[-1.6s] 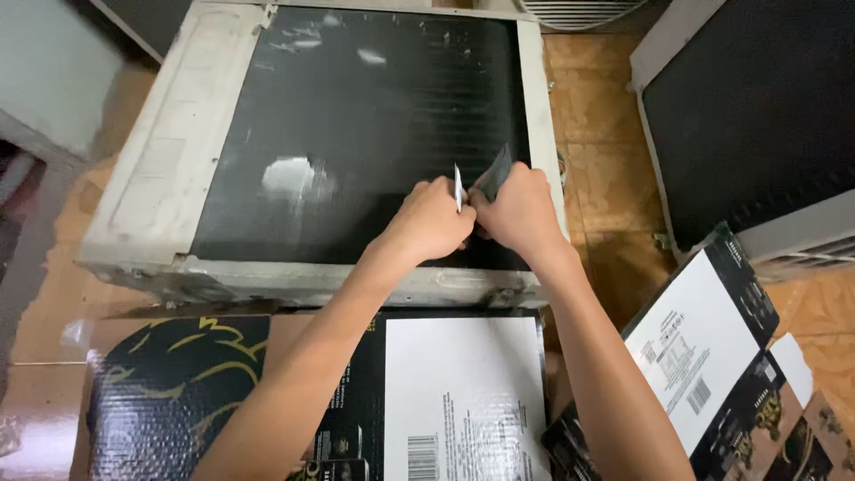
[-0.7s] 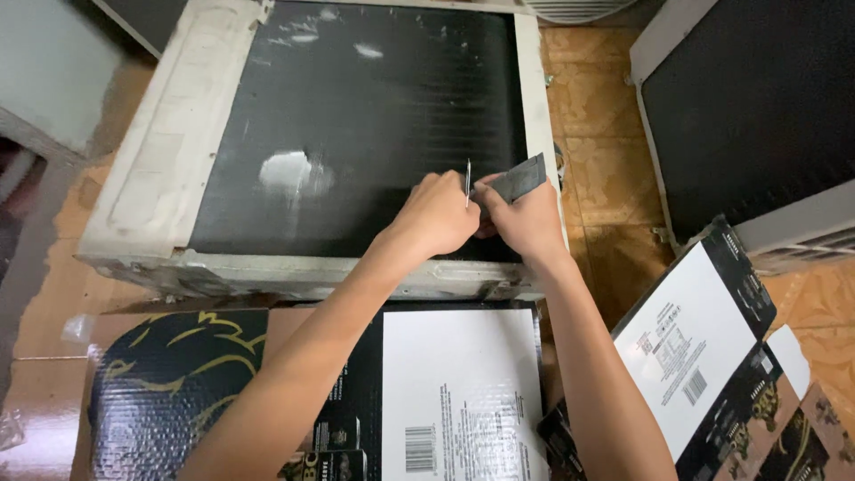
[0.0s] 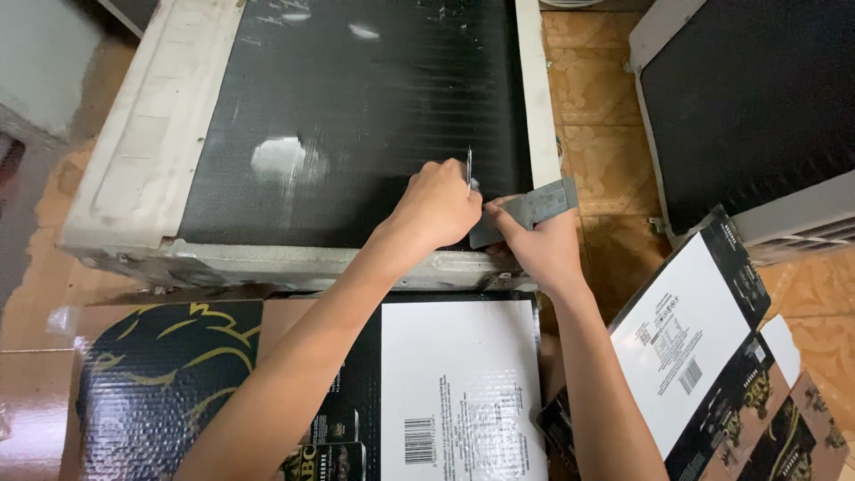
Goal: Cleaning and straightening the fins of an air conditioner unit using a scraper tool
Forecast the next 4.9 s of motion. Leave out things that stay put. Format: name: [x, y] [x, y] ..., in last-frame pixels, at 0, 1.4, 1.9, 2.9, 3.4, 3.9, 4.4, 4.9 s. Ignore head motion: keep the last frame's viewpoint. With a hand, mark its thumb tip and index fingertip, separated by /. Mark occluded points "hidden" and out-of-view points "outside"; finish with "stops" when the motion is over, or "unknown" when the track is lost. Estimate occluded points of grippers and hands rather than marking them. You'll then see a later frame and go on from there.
flat grey metal scraper: [524, 212] [503, 199] [515, 206] [503, 200] [510, 189] [518, 194] [528, 202] [524, 203]
right hand: [496, 218]/[488, 213] [476, 201]/[492, 236] [485, 193]/[496, 239] [483, 204]/[494, 231] [484, 190]/[488, 213] [491, 190]/[483, 196] [497, 198]/[494, 198] [490, 202]/[495, 203]

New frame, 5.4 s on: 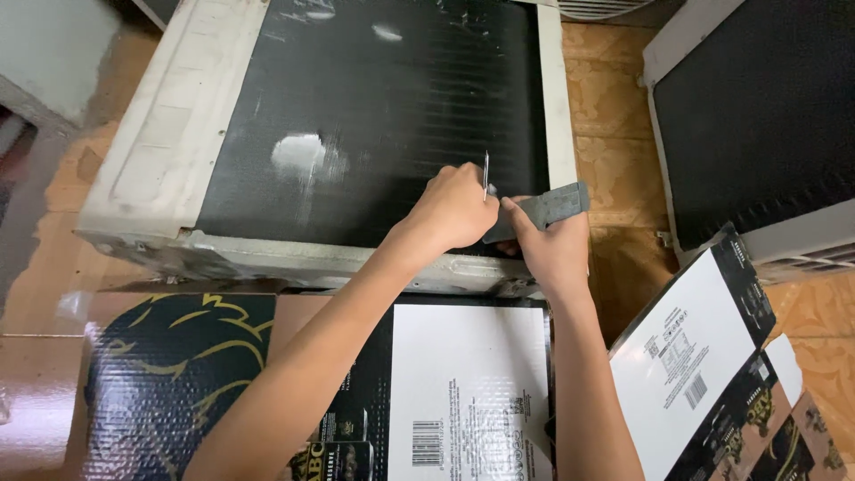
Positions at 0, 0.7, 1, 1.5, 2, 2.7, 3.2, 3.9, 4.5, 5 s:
metal scraper with white and blue label: [486, 176] [485, 176] [489, 174] [514, 146] [437, 73] [451, 196] [452, 196] [466, 188] [470, 185] [482, 185]
flat grey metal scraper: [537, 211] [536, 201] [531, 194] [592, 172] [824, 146] [578, 212] [570, 212] [537, 213] [532, 209] [522, 195]
left hand: [479, 196]/[481, 206] [482, 195]/[482, 211] [483, 192]/[483, 212] [513, 181]/[506, 184] [466, 74]/outside [461, 217]/[480, 198] [465, 217]/[478, 200] [472, 209]/[477, 201] [471, 210]/[473, 197] [483, 211]/[486, 201]
right hand: [509, 208]/[508, 210] [501, 204]/[500, 207] [494, 206]/[490, 204] [558, 157]/[558, 173] [757, 108]/[804, 59] [553, 193]/[554, 192] [547, 200]/[544, 196] [514, 211]/[511, 203] [513, 210]/[502, 200] [494, 203]/[487, 197]

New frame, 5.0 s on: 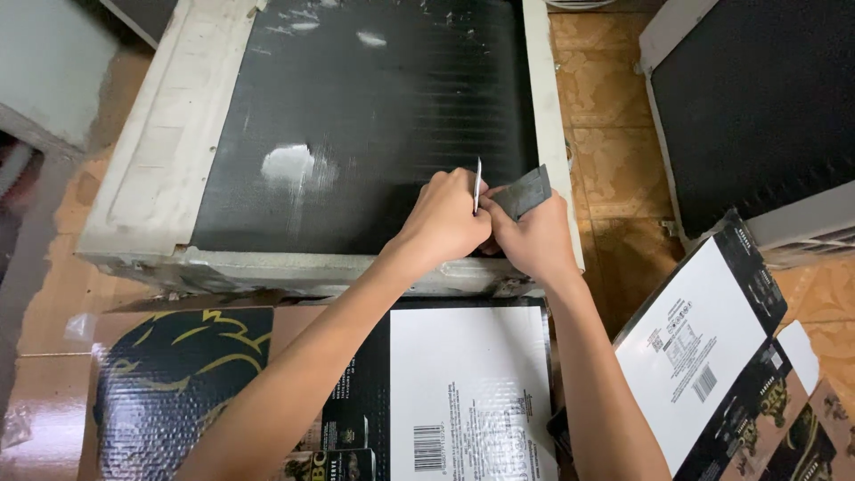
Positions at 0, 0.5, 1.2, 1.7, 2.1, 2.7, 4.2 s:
metal scraper with white and blue label: [477, 187] [463, 135] [451, 182] [480, 183] [486, 172] [475, 185] [455, 175]
flat grey metal scraper: [518, 195] [592, 159] [578, 203] [579, 205] [574, 205] [562, 204] [497, 161]
left hand: [478, 213]/[482, 203] [483, 166]/[484, 138] [464, 197]/[471, 183] [474, 201]/[476, 198] [478, 198]/[474, 195] [476, 206]/[474, 206] [478, 199]/[467, 195]
right hand: [490, 204]/[483, 199] [542, 159]/[551, 153] [555, 186]/[549, 185] [545, 191]/[543, 188] [548, 193]/[546, 189] [529, 197]/[525, 195] [481, 183]/[494, 199]

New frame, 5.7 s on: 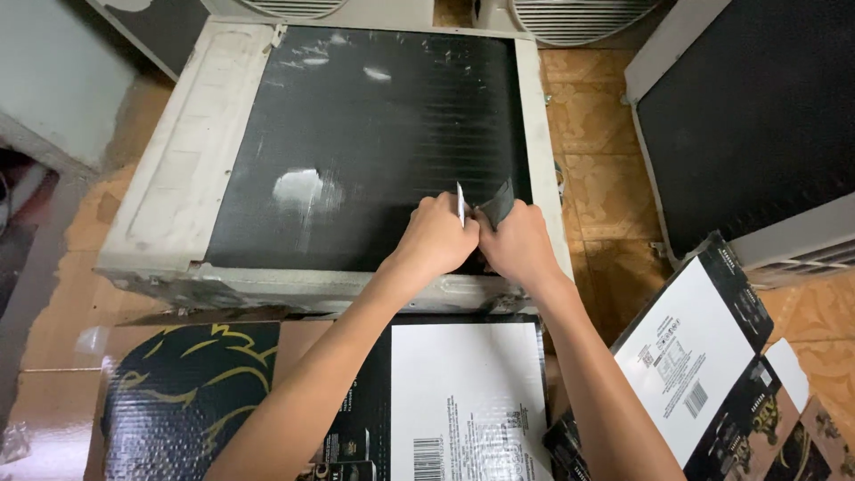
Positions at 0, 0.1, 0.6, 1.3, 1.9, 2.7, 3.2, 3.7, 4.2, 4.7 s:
flat grey metal scraper: [496, 206] [498, 206] [509, 213] [537, 223] [524, 225] [515, 219] [521, 219] [549, 225] [549, 232] [535, 232]
right hand: [482, 209]/[498, 243] [481, 210]/[498, 243] [482, 225]/[482, 224] [513, 216]/[504, 218] [497, 229]/[486, 225] [488, 226]/[487, 232] [487, 229]/[486, 229] [524, 211]/[515, 223] [524, 221]/[513, 225] [504, 229]/[496, 233]

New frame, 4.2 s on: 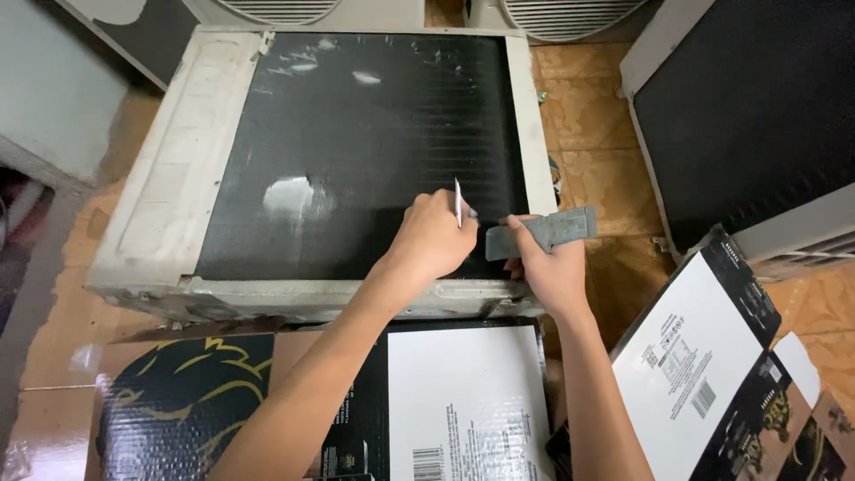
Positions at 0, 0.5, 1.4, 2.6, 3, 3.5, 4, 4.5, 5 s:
flat grey metal scraper: [541, 232] [527, 234] [517, 222] [512, 221] [516, 232] [514, 232] [503, 215] [514, 225] [525, 228]
right hand: [515, 223]/[505, 227] [495, 232]/[487, 236] [484, 235]/[477, 236] [473, 224]/[488, 251] [492, 235]/[485, 237] [493, 232]/[483, 234] [478, 224]/[489, 249] [489, 230]/[478, 227] [498, 232]/[488, 233]

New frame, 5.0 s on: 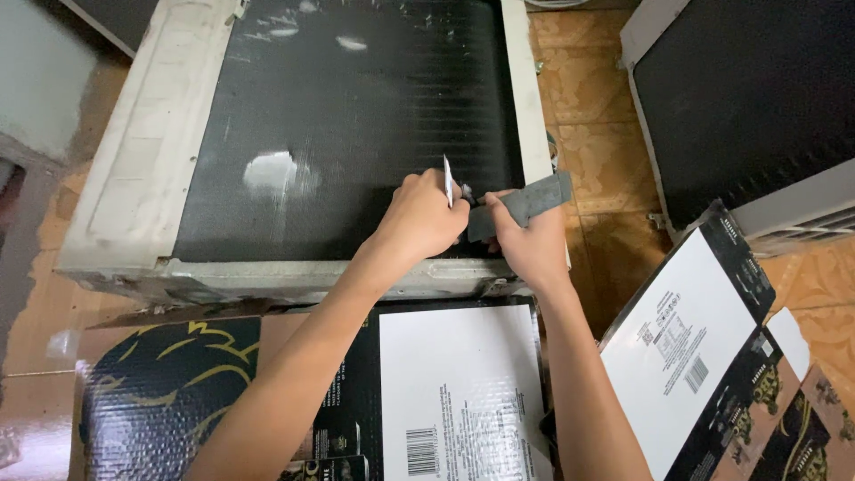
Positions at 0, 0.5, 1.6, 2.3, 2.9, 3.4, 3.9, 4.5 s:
metal scraper with white and blue label: [449, 182] [452, 186] [461, 184] [431, 192] [426, 196] [435, 187] [439, 183] [419, 175]
flat grey metal scraper: [520, 206] [511, 208] [512, 196] [544, 206] [544, 210] [513, 210] [506, 210] [539, 209]
left hand: [457, 206]/[456, 210] [453, 204]/[457, 214] [462, 203]/[464, 199] [451, 201]/[442, 201] [448, 206]/[441, 204] [446, 203]/[449, 208] [446, 201]/[448, 209] [442, 191]/[441, 184]
right hand: [492, 210]/[482, 212] [484, 209]/[475, 209] [480, 206]/[470, 204] [514, 199]/[509, 204] [522, 204]/[522, 197] [493, 212]/[492, 203] [488, 218]/[484, 203] [521, 209]/[517, 201]

